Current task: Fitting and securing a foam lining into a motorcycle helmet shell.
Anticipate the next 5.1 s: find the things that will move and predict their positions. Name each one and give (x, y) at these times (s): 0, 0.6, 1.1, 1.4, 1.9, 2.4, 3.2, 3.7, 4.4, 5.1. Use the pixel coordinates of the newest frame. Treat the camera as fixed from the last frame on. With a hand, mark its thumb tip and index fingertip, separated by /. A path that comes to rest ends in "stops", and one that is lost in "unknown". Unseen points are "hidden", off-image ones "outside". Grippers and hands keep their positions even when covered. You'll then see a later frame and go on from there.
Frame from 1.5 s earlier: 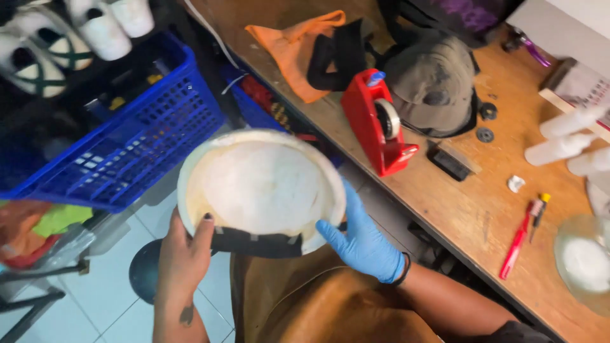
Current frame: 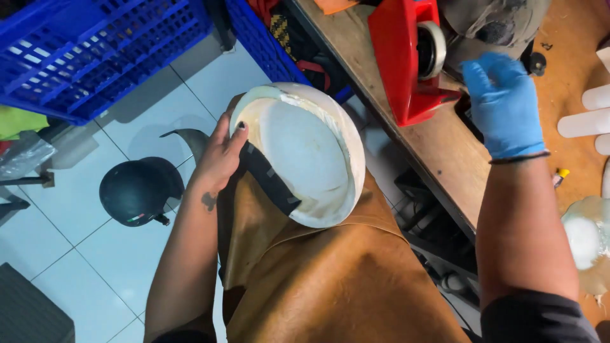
white foam helmet liner: (299, 154) (306, 156) (300, 155) (299, 155) (299, 151) (299, 150) (297, 156) (298, 153) (304, 149) (295, 180)
strip of clear tape: hidden hidden (459, 88) (445, 101) (442, 107) (466, 102) (439, 108) (444, 114) (462, 118) hidden
left hand: (245, 128)/(242, 105) (245, 127)/(256, 116) (250, 125)/(250, 113) (246, 120)/(246, 111) (243, 119)/(245, 109) (244, 121)/(245, 108) (244, 124)/(246, 113) (245, 127)/(241, 113) (251, 128)/(246, 115) (236, 177)/(228, 145)
right hand: (471, 84)/(461, 70) (470, 88)/(459, 79) (487, 111)/(473, 112) (444, 111)/(448, 117) (442, 112)/(442, 118) (505, 121)/(491, 115) (435, 117)/(434, 128) (435, 125)/(432, 139) (455, 129)/(450, 140) (288, 178)/(286, 185)

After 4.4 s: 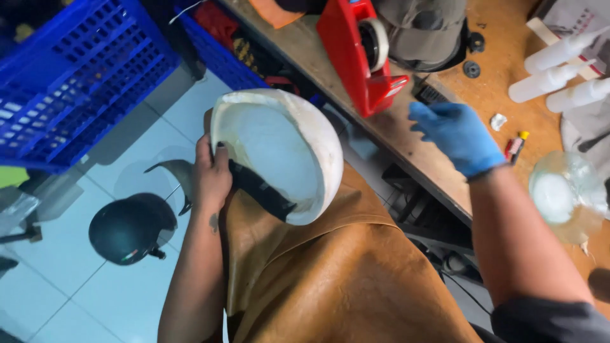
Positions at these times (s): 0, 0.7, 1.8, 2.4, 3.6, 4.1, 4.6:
white foam helmet liner: (275, 156) (266, 183) (268, 182) (282, 190) (298, 179) (308, 180) (316, 180)
strip of clear tape: (413, 101) hidden (263, 202) (313, 219) hidden hidden hidden
left hand: (220, 146)/(215, 135) (212, 192)/(197, 162) (252, 208)/(257, 195) (298, 232)/(300, 223) (323, 224)/(325, 216) (324, 229)/(321, 226) (327, 232)/(319, 224)
right hand: (408, 111)/(408, 123) (261, 184)/(262, 191) (280, 195)/(274, 199) (324, 209)/(345, 205) (320, 177)/(333, 177) (329, 174)/(341, 174) (350, 183)/(360, 184)

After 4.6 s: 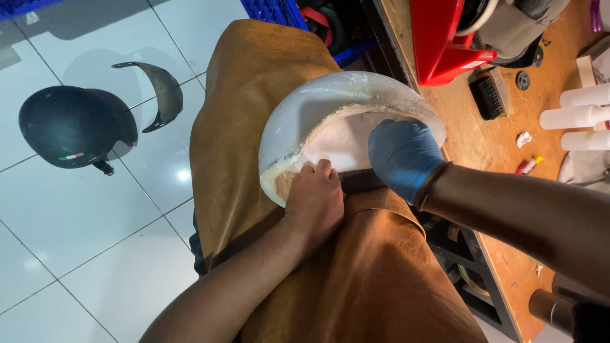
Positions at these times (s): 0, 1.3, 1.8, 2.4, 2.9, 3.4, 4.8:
white foam helmet liner: (347, 133) (356, 142) (351, 143) (348, 140) (327, 135) (332, 114) (345, 144)
left hand: (341, 191)/(331, 181) (328, 196)/(345, 172) (326, 195)/(336, 181) (310, 192)/(320, 184) (304, 142)/(275, 94) (270, 136)/(259, 83) (304, 115)/(304, 105)
right hand: (382, 148)/(391, 152) (405, 180)/(384, 157) (392, 179)/(371, 148) (385, 181)/(363, 153) (385, 155)/(355, 133) (353, 171)/(336, 148) (390, 100)/(395, 58)

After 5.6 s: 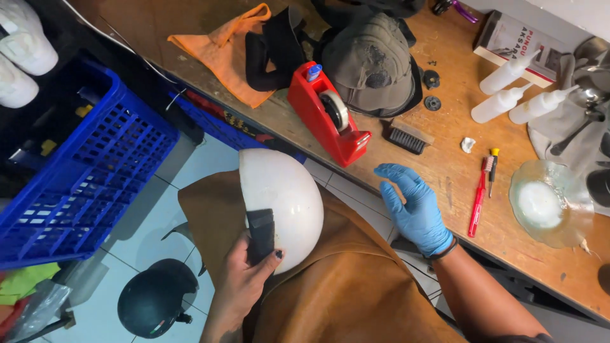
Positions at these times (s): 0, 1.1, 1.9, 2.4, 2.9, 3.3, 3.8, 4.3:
white foam helmet liner: (280, 210) (269, 200) (261, 231) (246, 220) (249, 214) (253, 216) stops
black fabric padding piece: (284, 40) (297, 36) (289, 202) (298, 205) (299, 196) (295, 192) (296, 194) (293, 200)
left hand: (280, 251)/(273, 236) (225, 235)/(231, 227) (246, 250)/(243, 227) (282, 206)/(279, 197) (324, 242)/(305, 227) (325, 256)/(292, 222) (315, 259)/(304, 217) (315, 260)/(305, 217)
right hand: (384, 185)/(377, 172) (267, 32)/(276, 24) (298, 200)/(301, 202) (314, 204)/(316, 206) (318, 192)/(323, 195) (315, 189)/(319, 190) (306, 189)/(308, 182) (292, 172)/(295, 170)

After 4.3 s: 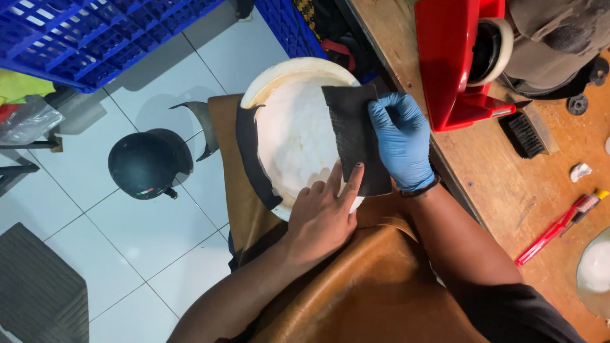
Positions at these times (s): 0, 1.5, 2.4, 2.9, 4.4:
white foam helmet liner: (305, 138) (303, 157) (314, 198) (321, 191) (327, 191)
black fabric padding piece: (358, 139) (354, 130) (369, 179) (354, 156) (335, 137)
left hand: (349, 213)/(363, 164) (373, 179)/(363, 150) (383, 156)/(378, 142) (331, 145)/(351, 124) (351, 138)/(358, 141)
right hand: (373, 103)/(377, 103) (369, 128)/(371, 127) (377, 147)/(373, 145) (378, 146)/(374, 133) (375, 167)/(379, 151)

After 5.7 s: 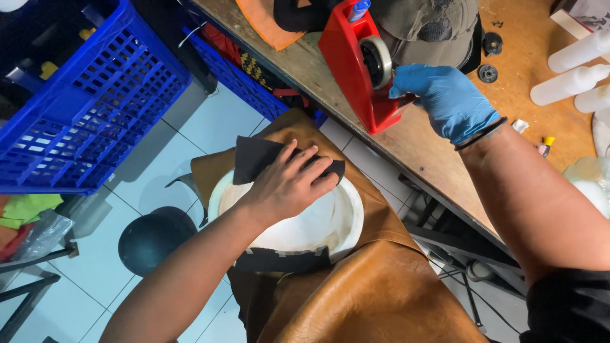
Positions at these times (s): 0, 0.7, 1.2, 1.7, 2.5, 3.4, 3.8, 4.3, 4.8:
white foam helmet liner: (286, 219) (289, 215) (288, 208) (284, 213) (284, 210) (280, 215) (282, 218) (282, 218) (273, 228)
black fabric padding piece: (284, 162) (287, 155) (287, 150) (286, 156) (288, 154) (282, 160) (284, 164) (282, 164) (267, 179)
strip of clear tape: hidden hidden (406, 80) (406, 91) (399, 107) (419, 107) (347, 185) (340, 179) (367, 196)
left hand: (322, 181)/(330, 177) (318, 174)/(321, 180) (311, 164)/(322, 168) (297, 171)/(313, 188) (315, 180)/(311, 186) (321, 188)/(315, 187) (318, 186)/(323, 184) (325, 179)/(333, 172) (316, 186)/(329, 185)
right hand: (397, 90)/(392, 81) (403, 103)/(401, 93) (420, 85)/(424, 78) (417, 105)/(410, 101) (401, 110)/(398, 116) (409, 119)/(410, 122) (351, 178)/(353, 192) (343, 180)/(344, 192) (367, 181)/(369, 202)

